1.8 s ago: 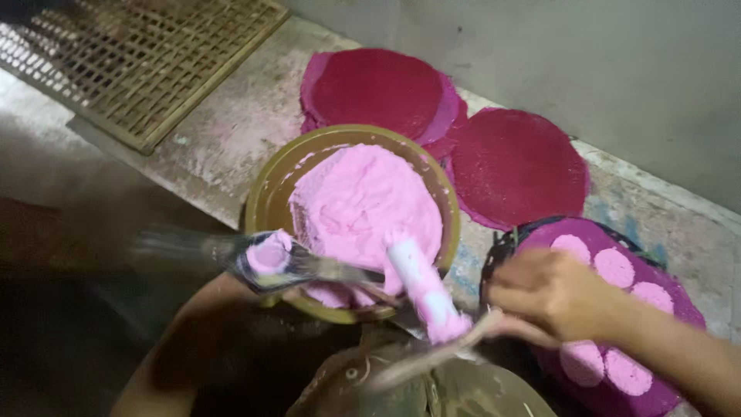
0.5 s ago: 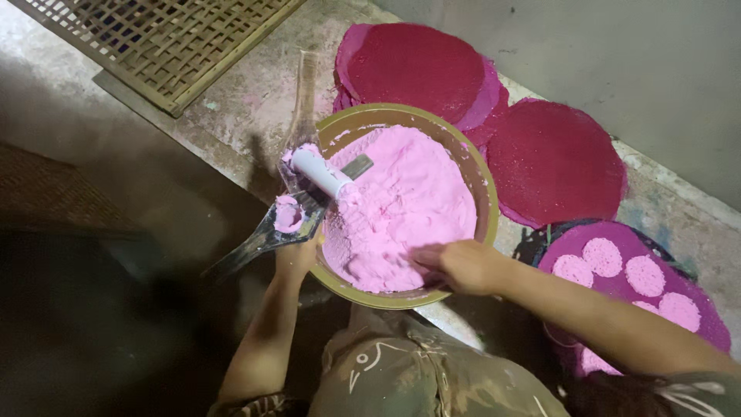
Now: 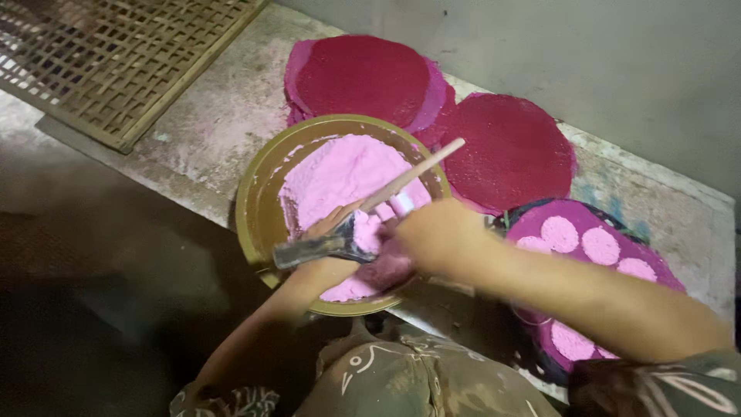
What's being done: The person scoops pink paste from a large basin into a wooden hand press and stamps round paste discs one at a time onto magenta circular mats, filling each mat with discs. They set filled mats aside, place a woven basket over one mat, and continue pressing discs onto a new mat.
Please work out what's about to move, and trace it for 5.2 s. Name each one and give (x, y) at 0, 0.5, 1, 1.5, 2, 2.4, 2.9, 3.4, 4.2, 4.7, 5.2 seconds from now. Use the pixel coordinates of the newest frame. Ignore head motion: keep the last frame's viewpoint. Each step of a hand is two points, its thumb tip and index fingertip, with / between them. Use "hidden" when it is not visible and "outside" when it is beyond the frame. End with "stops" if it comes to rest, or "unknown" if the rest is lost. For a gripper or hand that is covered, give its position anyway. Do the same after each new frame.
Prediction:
wooden hand press: (351, 232) (351, 225) (314, 193) (349, 227) (341, 222) (315, 195) (312, 183) (238, 187) (246, 189) (262, 191) (592, 310)
wooden-handled knife: (388, 232) (394, 231) (388, 230) (388, 227) (373, 227) (362, 219) (372, 227) (415, 215) stops
left hand: (364, 243)/(360, 207) (364, 235)/(359, 206) (325, 235)/(331, 216) (356, 228)/(347, 198) (345, 222)/(333, 194) (328, 204)/(296, 166) (327, 197)/(268, 148) (269, 191)/(232, 176) (274, 193)/(237, 180) (283, 210)/(264, 200) (513, 354)/(524, 347)
right hand: (408, 246)/(402, 238) (439, 249)/(424, 226) (441, 238)/(426, 216) (404, 252)/(394, 232) (391, 255)/(385, 236) (390, 246)/(369, 210) (393, 247)/(377, 217) (338, 221)/(333, 212) (334, 217)/(331, 210) (455, 295)/(437, 266) (713, 318)/(628, 241)

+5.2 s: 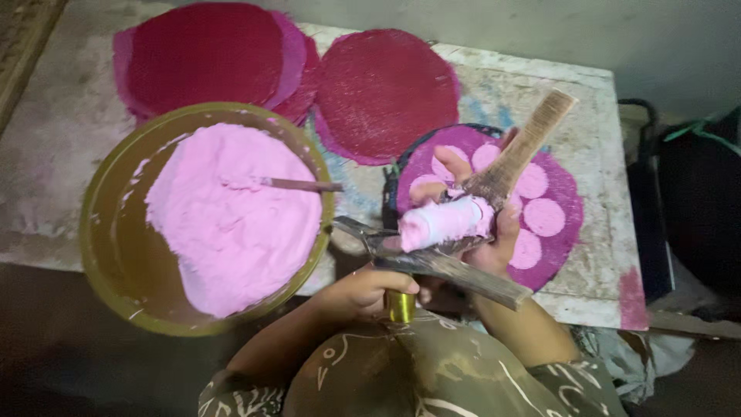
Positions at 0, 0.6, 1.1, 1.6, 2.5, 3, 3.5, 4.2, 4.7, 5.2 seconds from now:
wooden hand press: (452, 232) (473, 305) (507, 253) (517, 237) (487, 232) (451, 233) (455, 216) (456, 214) (481, 236) (555, 243)
left hand: (408, 293)/(421, 282) (454, 303)/(455, 268) (421, 203)/(457, 164) (395, 171)/(400, 152) (393, 192)/(400, 181) (366, 186)/(374, 187) (373, 160)/(380, 169) (373, 162)/(382, 168) (407, 220)/(414, 207) (412, 251)/(410, 241)
right hand: (517, 214)/(452, 157) (497, 323)/(514, 314) (565, 277)/(506, 298) (563, 261)/(547, 292) (528, 249)/(523, 288) (482, 250)/(494, 273) (479, 238)/(485, 234) (480, 236)/(488, 245) (521, 273)/(489, 243) (579, 300)/(537, 280)

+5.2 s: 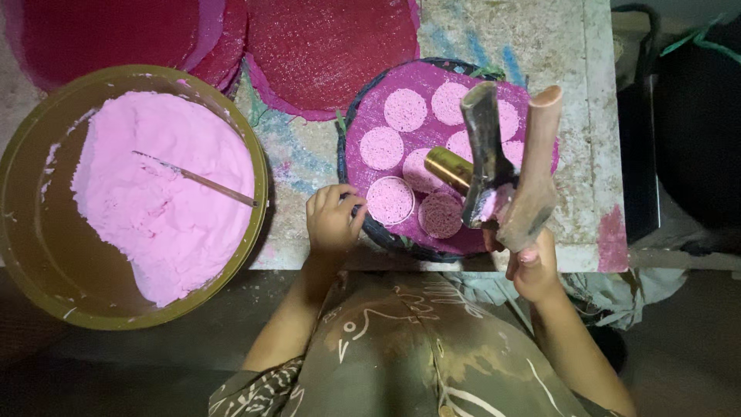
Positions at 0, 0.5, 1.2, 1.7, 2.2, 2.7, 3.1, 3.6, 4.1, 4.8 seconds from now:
wooden hand press: (509, 191) (519, 191) (538, 189) (550, 187) (612, 184) (585, 194) stops
white ring mold: (390, 200) (392, 199) (393, 199) (393, 201) (323, 234) (318, 237) stops
left hand: (366, 210)/(363, 200) (371, 224)/(383, 216) (379, 209)/(372, 174) (409, 226)/(383, 167) (342, 250)/(295, 203) (385, 214)/(373, 181) (377, 202)/(360, 167) (343, 163)/(348, 146) (339, 174)/(328, 150) (346, 148)/(335, 138)
right hand: (534, 252)/(499, 230) (541, 256)/(500, 227) (550, 255)/(507, 222) (560, 249)/(522, 217) (578, 210)/(618, 207) (555, 213)/(605, 214) (569, 224)/(595, 219) (515, 213)/(521, 190) (507, 213)/(523, 191) (535, 122)/(545, 121)

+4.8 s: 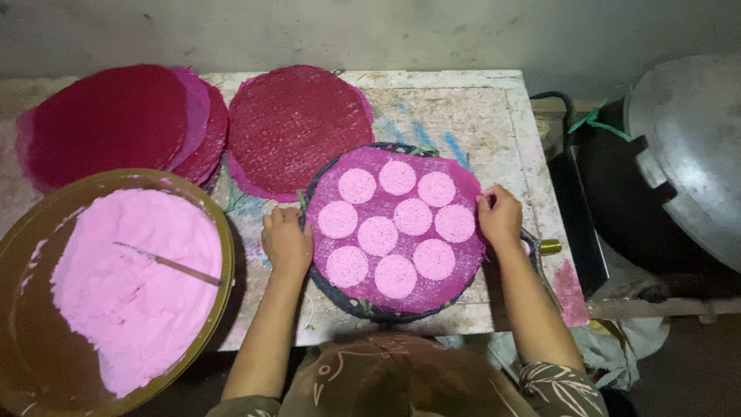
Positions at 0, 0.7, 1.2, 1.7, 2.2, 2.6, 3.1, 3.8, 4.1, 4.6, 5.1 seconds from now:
wooden hand press: (535, 249) (535, 249) (535, 249) (535, 249) (535, 249) (535, 249) (535, 249) (535, 249) (535, 249) (508, 246) (520, 253)
magenta mat with pink discs: (396, 228) (400, 227) (412, 200) (490, 87) (464, 126) stops
black woven basket tray: (393, 233) (393, 233) (393, 233) (393, 233) (393, 233) (401, 222) (374, 234) (364, 242) (361, 241) (376, 245) (373, 241)
left hand: (311, 221)/(300, 213) (314, 201)/(305, 197) (334, 157)/(332, 154) (436, 45)/(433, 39) (422, 77)/(414, 69) (370, 142)/(361, 131) (302, 231)/(302, 223) (289, 249)/(288, 235) (284, 238)/(285, 225) (299, 248)/(307, 238) (343, 315)/(365, 314)
right hand: (474, 188)/(482, 187) (483, 191)/(489, 188) (504, 154)/(503, 149) (580, 35)/(588, 27) (551, 92)/(567, 74) (476, 188)/(489, 169) (445, 274)/(463, 249) (459, 196)/(455, 176) (456, 198)/(429, 204) (483, 267)/(531, 237) (515, 287)/(553, 267)

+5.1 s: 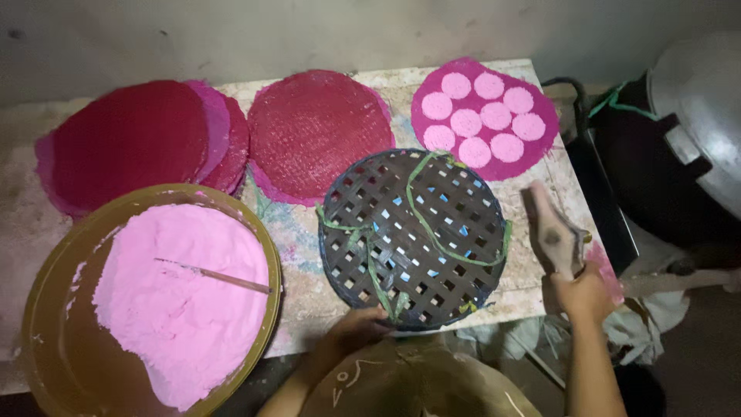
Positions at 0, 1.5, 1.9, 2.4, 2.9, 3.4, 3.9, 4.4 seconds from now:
wooden hand press: (558, 237) (607, 239) (614, 231) (596, 229) (551, 251) (556, 262) (472, 260) (405, 268)
white ring mold: (327, 320) (327, 320) (327, 320) (327, 320) (331, 328) (388, 264) (398, 277) (398, 277)
dark red round mesh mat: (320, 134) (342, 138) (388, 141) (415, 224) stops
dark red round mesh mat: hidden (332, 106) (318, 146) stops
left hand: (391, 313)/(410, 310) (322, 115)/(310, 119) (404, 196)/(401, 190) (430, 305)/(440, 287) (313, 327)/(306, 314) (366, 263)/(366, 251) (370, 247)/(373, 228) (302, 228)/(333, 235)
right hand: (551, 271)/(589, 249) (560, 263)/(572, 256) (565, 254)/(567, 249) (551, 261)/(549, 250) (514, 286)/(506, 276) (516, 296)/(513, 277) (498, 303)/(483, 311) (444, 264)/(467, 294)

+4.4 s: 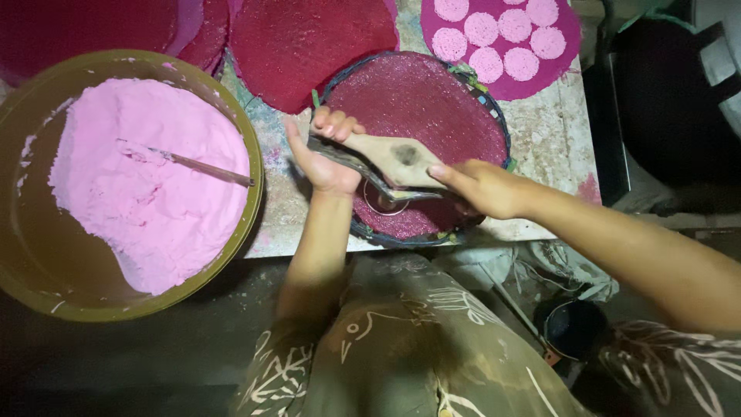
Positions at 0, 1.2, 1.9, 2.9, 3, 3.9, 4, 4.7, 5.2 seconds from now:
wooden hand press: (397, 163) (417, 160) (487, 290) (56, 210) (57, 219) (73, 218) (88, 211) (117, 194) (64, 157)
wooden-handled knife: (191, 163) (191, 163) (191, 163) (186, 135) (187, 134) (204, 239) (180, 225) (65, 196) (78, 139)
left hand: (284, 117)/(319, 128) (316, 124)/(351, 130) (439, 290)/(453, 270) (114, 233)/(117, 233) (107, 236)/(106, 233) (97, 223)/(67, 209) (104, 209)/(71, 189) (143, 204)/(103, 154) (95, 154)/(79, 140)
right hand: (437, 170)/(455, 207) (451, 164)/(461, 172) (531, 290)/(528, 251) (212, 138)/(211, 117) (222, 130)/(222, 122) (245, 228)/(220, 228) (225, 220)/(202, 219) (182, 206)/(139, 173) (185, 172)/(141, 142)

